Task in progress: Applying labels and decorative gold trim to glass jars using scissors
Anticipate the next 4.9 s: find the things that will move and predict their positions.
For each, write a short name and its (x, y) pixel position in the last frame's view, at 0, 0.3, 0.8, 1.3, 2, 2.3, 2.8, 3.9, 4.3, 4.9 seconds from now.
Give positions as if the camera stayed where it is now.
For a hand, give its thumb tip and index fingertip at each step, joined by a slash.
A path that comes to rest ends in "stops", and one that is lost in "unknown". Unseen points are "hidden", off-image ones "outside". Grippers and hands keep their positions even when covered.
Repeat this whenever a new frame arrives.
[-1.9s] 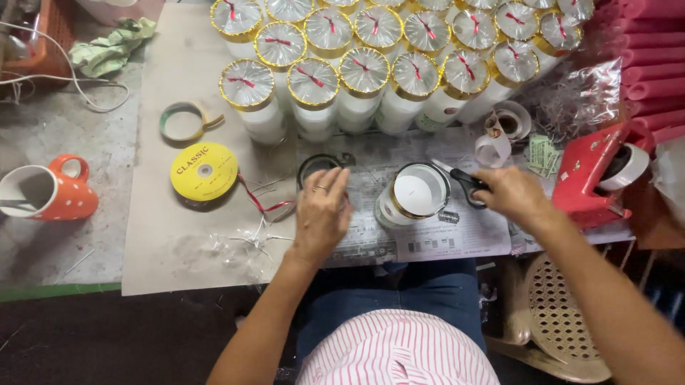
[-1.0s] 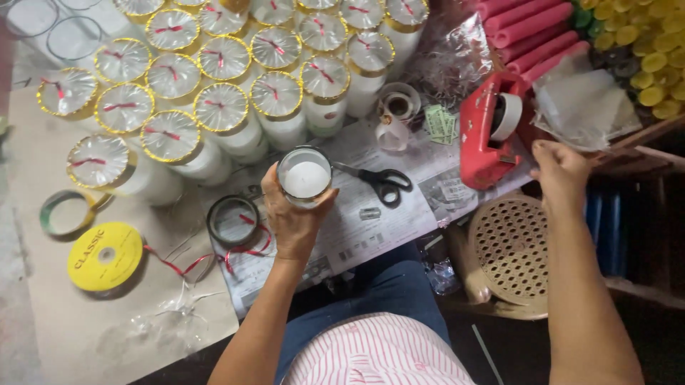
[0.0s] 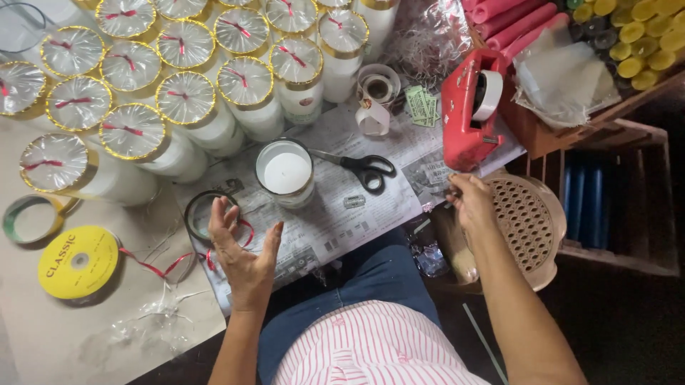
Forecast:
strip of clear tape: (441, 199) (417, 197) (359, 208) (324, 231) (290, 205) (288, 202) (288, 190) (283, 194) (281, 196) hidden
left hand: (280, 226)/(213, 200) (303, 245)/(296, 231) (355, 214)/(348, 209) (311, 235)/(310, 234) (259, 210)/(255, 210) (257, 206)/(253, 206) (261, 188)/(256, 185) (262, 201)/(257, 194) (278, 192)/(279, 190) (305, 188)/(291, 191)
right hand: (451, 177)/(456, 179) (426, 195)/(429, 202) (373, 203)/(382, 213) (379, 198)/(331, 209) (317, 198)/(320, 195) (314, 197)/(319, 195) (311, 182)/(315, 178) (307, 193)/(304, 186) (287, 195)/(280, 191) (352, 157)/(345, 131)

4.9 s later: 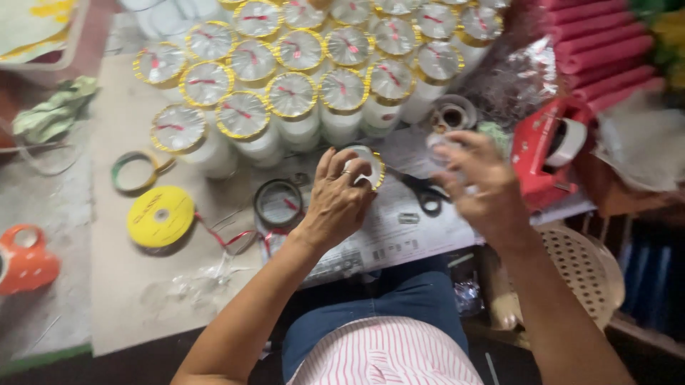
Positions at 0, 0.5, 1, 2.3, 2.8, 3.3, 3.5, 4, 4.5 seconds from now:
strip of clear tape: hidden hidden (578, 179) (382, 210) (384, 214) (396, 224) (392, 221) (375, 200) (371, 194)
left hand: (377, 193)/(364, 193) (379, 195)/(360, 173) (343, 195)/(338, 182) (382, 212)/(325, 165) (372, 223)/(366, 228) (384, 224)/(382, 229) (375, 224)/(374, 228) (348, 205)/(342, 206) (345, 196)/(340, 198)
right hand: (433, 173)/(435, 148) (563, 164)/(565, 172) (599, 177)/(600, 176) (392, 201)/(389, 213) (403, 202)/(399, 209) (423, 253)/(413, 198) (414, 224)/(410, 214) (400, 194)/(401, 194) (395, 192)/(397, 190)

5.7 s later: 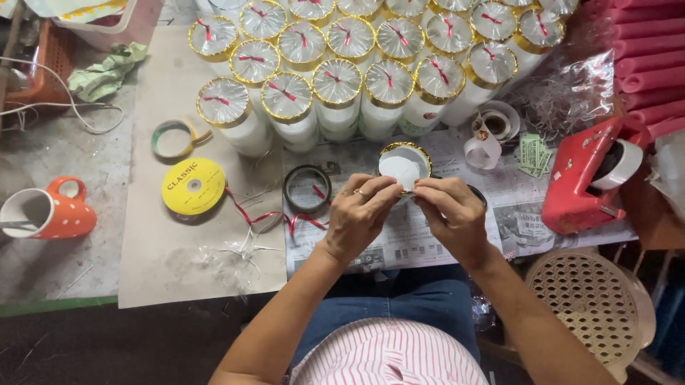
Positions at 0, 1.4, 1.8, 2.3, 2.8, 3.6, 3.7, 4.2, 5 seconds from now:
strip of clear tape: hidden (632, 188) (590, 223) (512, 233) (408, 210) (417, 222) (418, 219) (407, 199) (411, 183)
left hand: (396, 193)/(404, 189) (397, 187)/(387, 168) (366, 186)/(362, 167) (409, 203)/(384, 136) (383, 211)/(377, 198) (407, 223)/(404, 225) (396, 217)/(393, 218) (385, 195)/(379, 192) (387, 171)/(384, 167)
right hand: (412, 194)/(410, 191) (639, 187)/(639, 190) (582, 230)/(579, 236) (524, 228)/(519, 233) (422, 208)/(424, 222) (435, 228)/(430, 219) (437, 219)/(435, 218) (430, 203)/(432, 203) (438, 180)/(444, 175)

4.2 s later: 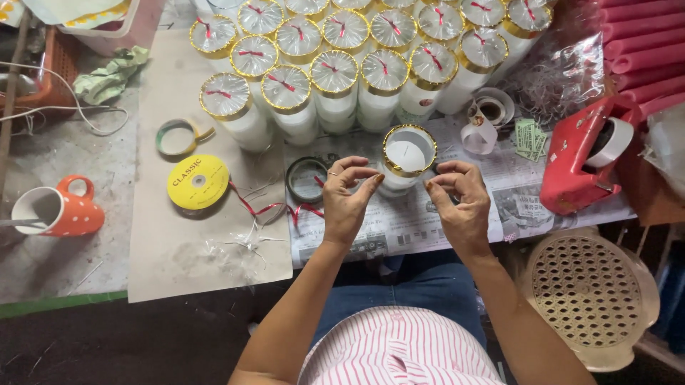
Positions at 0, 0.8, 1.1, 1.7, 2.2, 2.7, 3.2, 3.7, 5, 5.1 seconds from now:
clear plastic bag: hidden hidden hidden hidden hidden (674, 149) outside outside (487, 221) (478, 236)
strip of clear tape: (405, 181) (408, 166) (406, 173) (406, 173) hidden hidden hidden hidden hidden hidden
left hand: (383, 177)/(378, 175) (384, 155)/(381, 151) (383, 167)/(386, 167) (396, 171)/(395, 173) (358, 207)/(357, 196) (342, 216)/(342, 210) (341, 219)/(341, 213) (345, 218)/(345, 213) (407, 203)/(407, 197) (394, 210)/(400, 208)
right hand: (427, 183)/(430, 183) (434, 163)/(440, 157) (423, 180)/(425, 175) (412, 172)/(414, 169) (670, 139)/outside outside outside outside (516, 190)/(570, 179) (522, 202)/(560, 211)

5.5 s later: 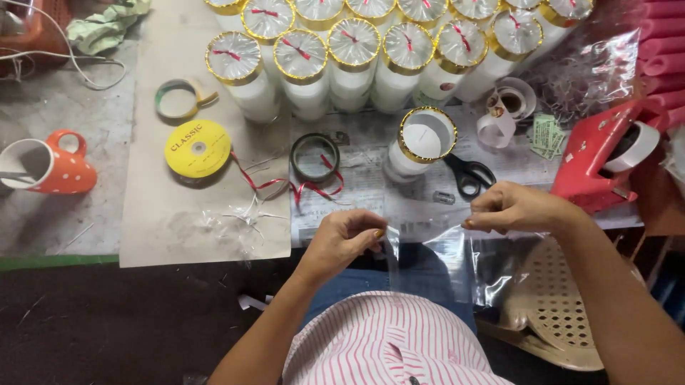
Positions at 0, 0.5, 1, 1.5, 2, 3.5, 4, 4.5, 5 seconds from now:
glass candle jar with gold trim: (420, 143) (420, 143) (420, 143) (420, 143) (420, 143) (420, 143) (431, 153) (457, 163) (420, 169)
clear plastic bag: (449, 257) (397, 238) (379, 218) (378, 223) (388, 206) (376, 212) (369, 142) (413, 175) (399, 163)
left hand: (379, 234)/(387, 228) (379, 239)/(374, 238) (361, 233)/(348, 261) (382, 227)/(363, 240) (370, 239)/(355, 244) (343, 213)/(355, 212) (328, 162)/(340, 139) (389, 183)/(393, 166) (384, 184)/(387, 143)
right hand: (466, 227)/(496, 231) (447, 222)/(454, 211) (406, 218)/(408, 229) (382, 231)/(387, 206) (406, 204)/(415, 184) (394, 224)/(398, 173) (424, 167)/(441, 118) (488, 168)/(516, 155) (418, 187)/(454, 143)

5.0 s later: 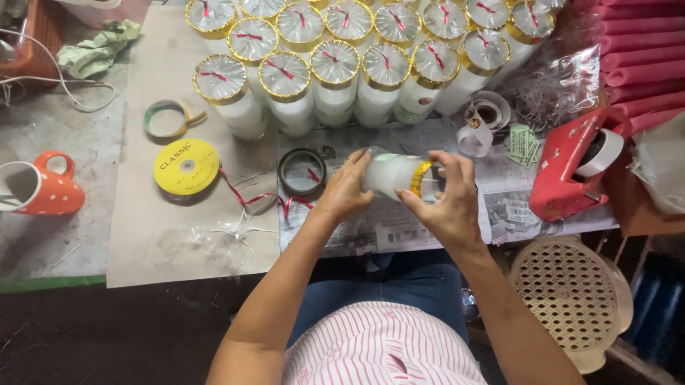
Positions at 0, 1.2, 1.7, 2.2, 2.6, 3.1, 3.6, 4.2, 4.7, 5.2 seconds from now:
glass candle jar with gold trim: (400, 178) (389, 148) (390, 143) (390, 143) (390, 143) (390, 143) (438, 156) (388, 163) (392, 159) (382, 161)
clear plastic bag: (383, 173) (383, 164) (390, 118) (388, 132) (409, 131) (401, 140) (411, 143) (377, 147) (379, 162) (365, 164)
left hand: (369, 194)/(371, 155) (359, 167)/(351, 155) (358, 95)/(347, 75) (348, 149)/(395, 94) (397, 151)/(388, 155) (414, 139)/(399, 139) (441, 74)/(427, 103) (393, 92)/(385, 121) (315, 137)/(327, 152) (313, 183)/(314, 180)
right hand: (400, 195)/(432, 152) (403, 161)/(406, 164) (434, 124)/(433, 116) (417, 188)/(395, 117) (429, 87)/(441, 87) (463, 137)/(458, 143) (433, 203)/(447, 180) (425, 197)/(417, 195) (457, 157)/(455, 159) (448, 165)/(451, 164)

